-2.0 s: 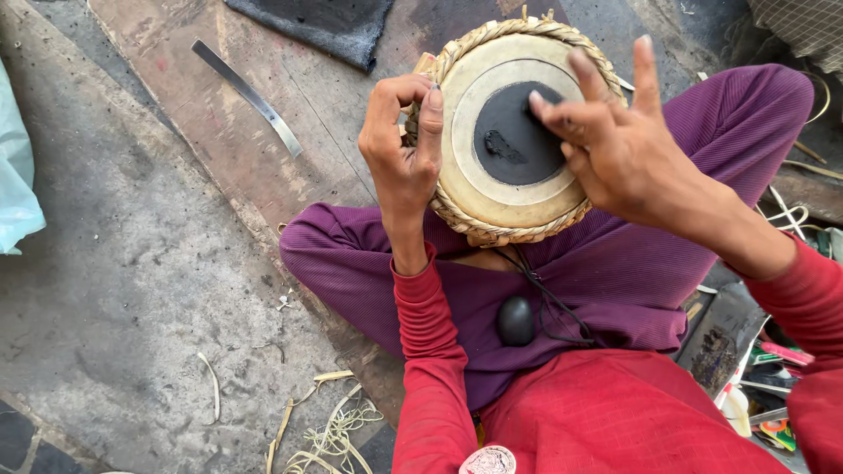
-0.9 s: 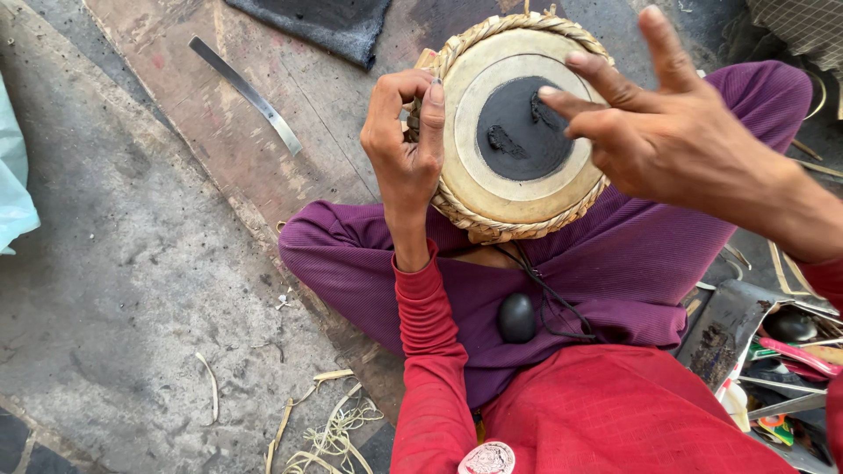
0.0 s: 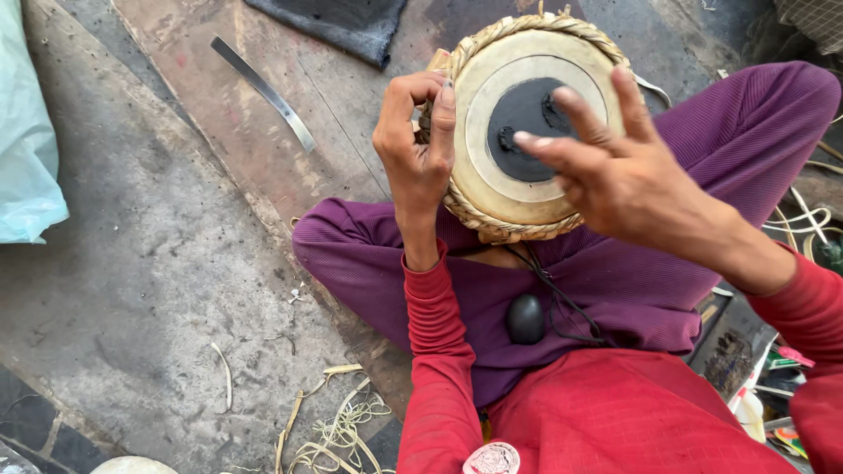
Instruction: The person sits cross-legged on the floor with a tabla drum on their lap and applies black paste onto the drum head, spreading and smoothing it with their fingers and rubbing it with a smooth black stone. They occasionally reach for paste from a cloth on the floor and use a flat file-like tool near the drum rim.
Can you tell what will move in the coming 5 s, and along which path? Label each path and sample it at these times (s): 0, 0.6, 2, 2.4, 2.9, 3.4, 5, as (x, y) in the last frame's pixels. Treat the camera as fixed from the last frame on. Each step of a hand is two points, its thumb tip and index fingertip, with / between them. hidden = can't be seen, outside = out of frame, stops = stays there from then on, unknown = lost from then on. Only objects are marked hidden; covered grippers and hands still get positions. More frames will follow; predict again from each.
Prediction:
left hand: (445, 90)/(438, 94) (443, 90)/(437, 97) (471, 109)/(453, 57) (470, 120)/(465, 76) (468, 122)/(466, 82) (468, 120)/(466, 80) (489, 14)/outside
right hand: (573, 159)/(539, 137) (604, 125)/(599, 87) (563, 204)/(536, 166) (571, 177)/(553, 133) (560, 190)/(526, 156) (568, 158)/(538, 124) (549, 170)/(524, 139)

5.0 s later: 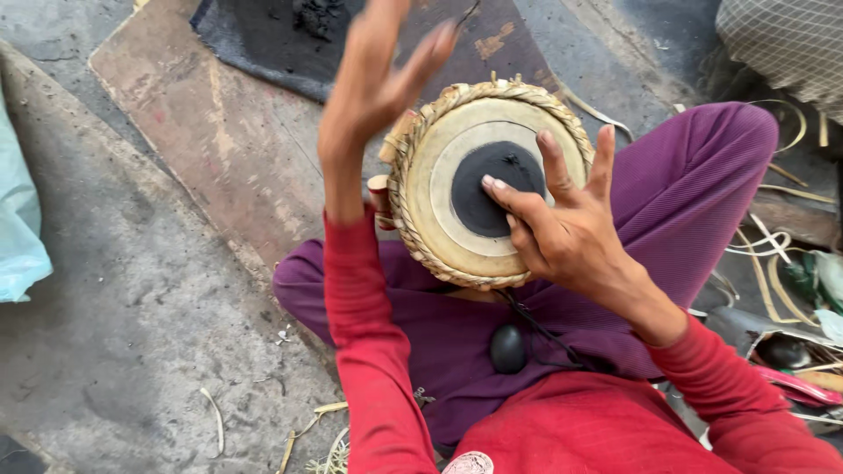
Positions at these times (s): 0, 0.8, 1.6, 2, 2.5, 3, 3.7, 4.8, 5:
tabla drum: (490, 184) (502, 183) (502, 182) (501, 180) (502, 185) (505, 184) stops
left hand: (447, 76)/(436, 16) (447, 134)/(460, 90) (443, 135)/(454, 91) (441, 139)/(453, 94) (440, 144)/(452, 96) (441, 141)/(452, 96) (448, 139)/(454, 93) (420, 127)/(407, 95) (455, 121)/(436, 72)
right hand: (517, 213)/(490, 186) (531, 227)/(510, 198) (534, 226)/(510, 199) (540, 232)/(520, 203) (543, 216)/(523, 185) (539, 209)/(509, 186) (527, 208)/(494, 190) (565, 192)/(549, 166) (544, 225)/(510, 216)

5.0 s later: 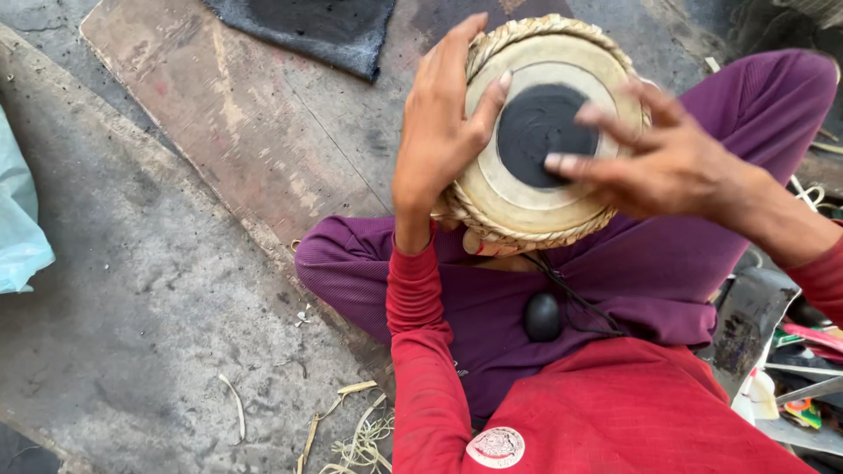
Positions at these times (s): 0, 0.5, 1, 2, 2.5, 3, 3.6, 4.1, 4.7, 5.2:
left hand: (488, 71)/(468, 17) (484, 72)/(483, 34) (485, 72)/(485, 35) (481, 74)/(482, 41) (480, 70)/(455, 32) (481, 73)/(464, 46) (477, 73)/(464, 50) (481, 75)/(466, 51) (478, 75)/(464, 51) (493, 76)/(481, 24)
right hand: (578, 182)/(544, 173) (579, 164)/(547, 141) (585, 159)/(558, 125) (589, 171)/(571, 144) (574, 176)/(552, 151) (562, 188)/(531, 171) (548, 192)/(523, 171) (577, 174)/(558, 153) (590, 148)/(596, 117) (589, 181)/(557, 161)

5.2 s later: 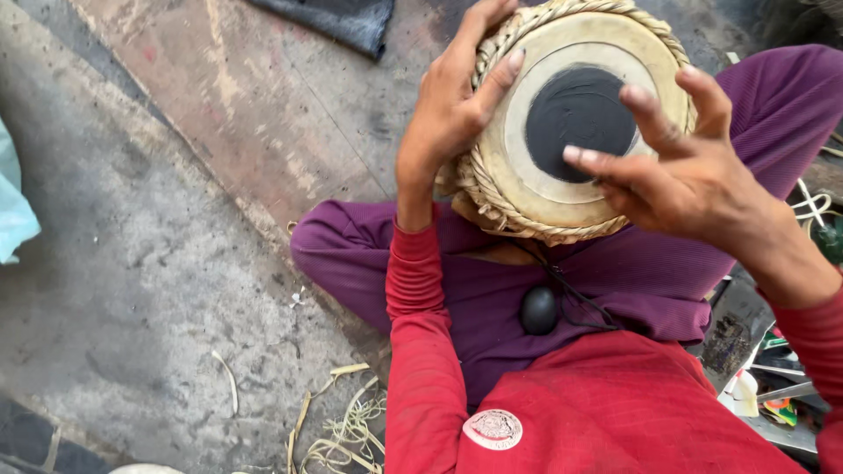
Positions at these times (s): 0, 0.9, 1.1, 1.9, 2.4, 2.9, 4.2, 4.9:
tabla drum: (574, 121) (578, 118) (576, 119) (576, 119) (576, 119) (560, 121) (564, 122) (552, 116)
left hand: (507, 58)/outside (517, 64)/(516, 7) (519, 65)/(519, 6) (514, 65)/(517, 7) (512, 66)/(516, 8) (477, 56)/(466, 18) (505, 66)/(497, 11) (502, 52)/outside
right hand: (598, 175)/(568, 153) (589, 166)/(558, 142) (615, 139)/(593, 107) (598, 173)/(577, 147) (613, 150)/(610, 119) (585, 177)/(558, 165) (607, 143)/(613, 118) (592, 167)/(557, 165)

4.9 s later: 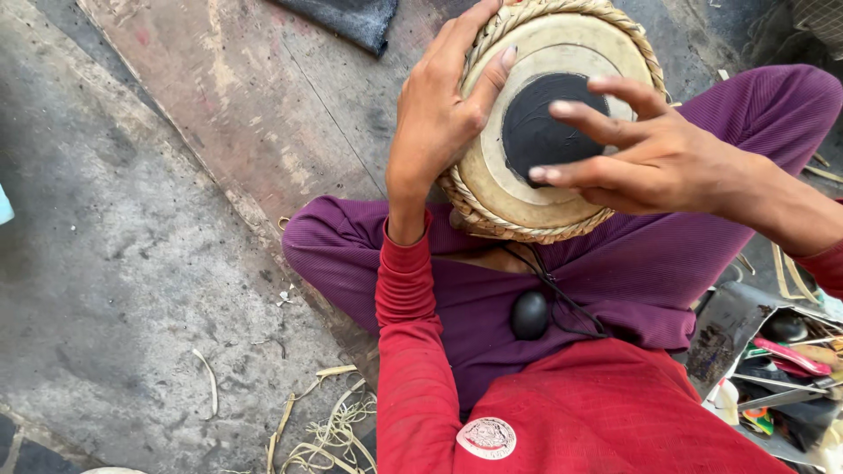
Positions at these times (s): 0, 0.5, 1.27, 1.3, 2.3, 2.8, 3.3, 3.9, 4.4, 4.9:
left hand: (505, 55)/(495, 2) (507, 61)/(499, 4) (509, 62)/(498, 18) (508, 63)/(498, 21) (507, 64)/(496, 7) (502, 65)/(495, 8) (497, 65)/(490, 9) (496, 54)/(492, 1) (493, 55)/(486, 3) (443, 80)/(420, 55)
right hand: (587, 174)/(554, 171) (595, 170)/(581, 154) (587, 187)/(543, 173) (585, 189)/(540, 178) (598, 158)/(567, 134) (594, 136)/(574, 109) (564, 145)/(538, 121) (565, 141)/(547, 114) (554, 150)/(534, 127) (616, 125)/(613, 96)

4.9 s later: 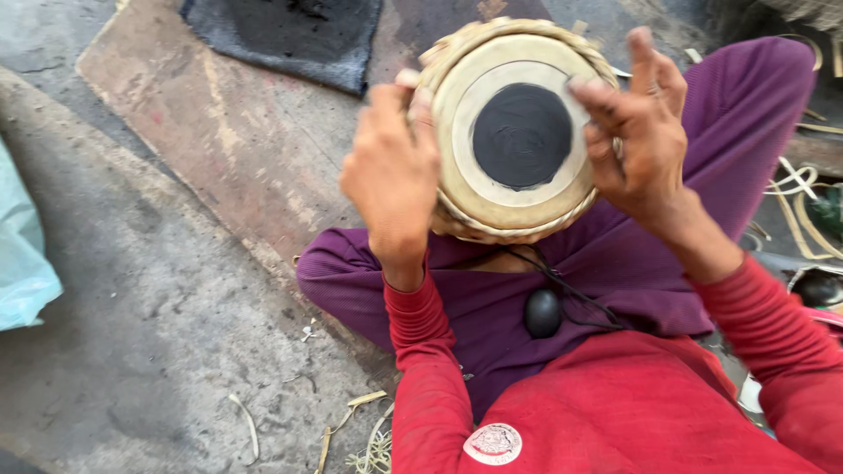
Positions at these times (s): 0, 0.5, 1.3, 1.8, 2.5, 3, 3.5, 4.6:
flat metal scraper strip: hidden hidden hidden hidden hidden (480, 23) (451, 22) (634, 239)
left hand: (418, 106)/(396, 89) (457, 84)/(444, 42) (462, 83)/(448, 44) (460, 88)/(446, 46) (455, 90)/(442, 50) (377, 57)/(369, 32) (411, 48)/(397, 5) (550, 276)/(534, 260)
right hand: (586, 118)/(576, 92) (553, 158)/(515, 147) (558, 143)/(536, 118) (541, 161)/(506, 145) (566, 161)/(549, 141) (560, 257)/(565, 190) (605, 223)/(678, 168) (628, 240)/(596, 193)

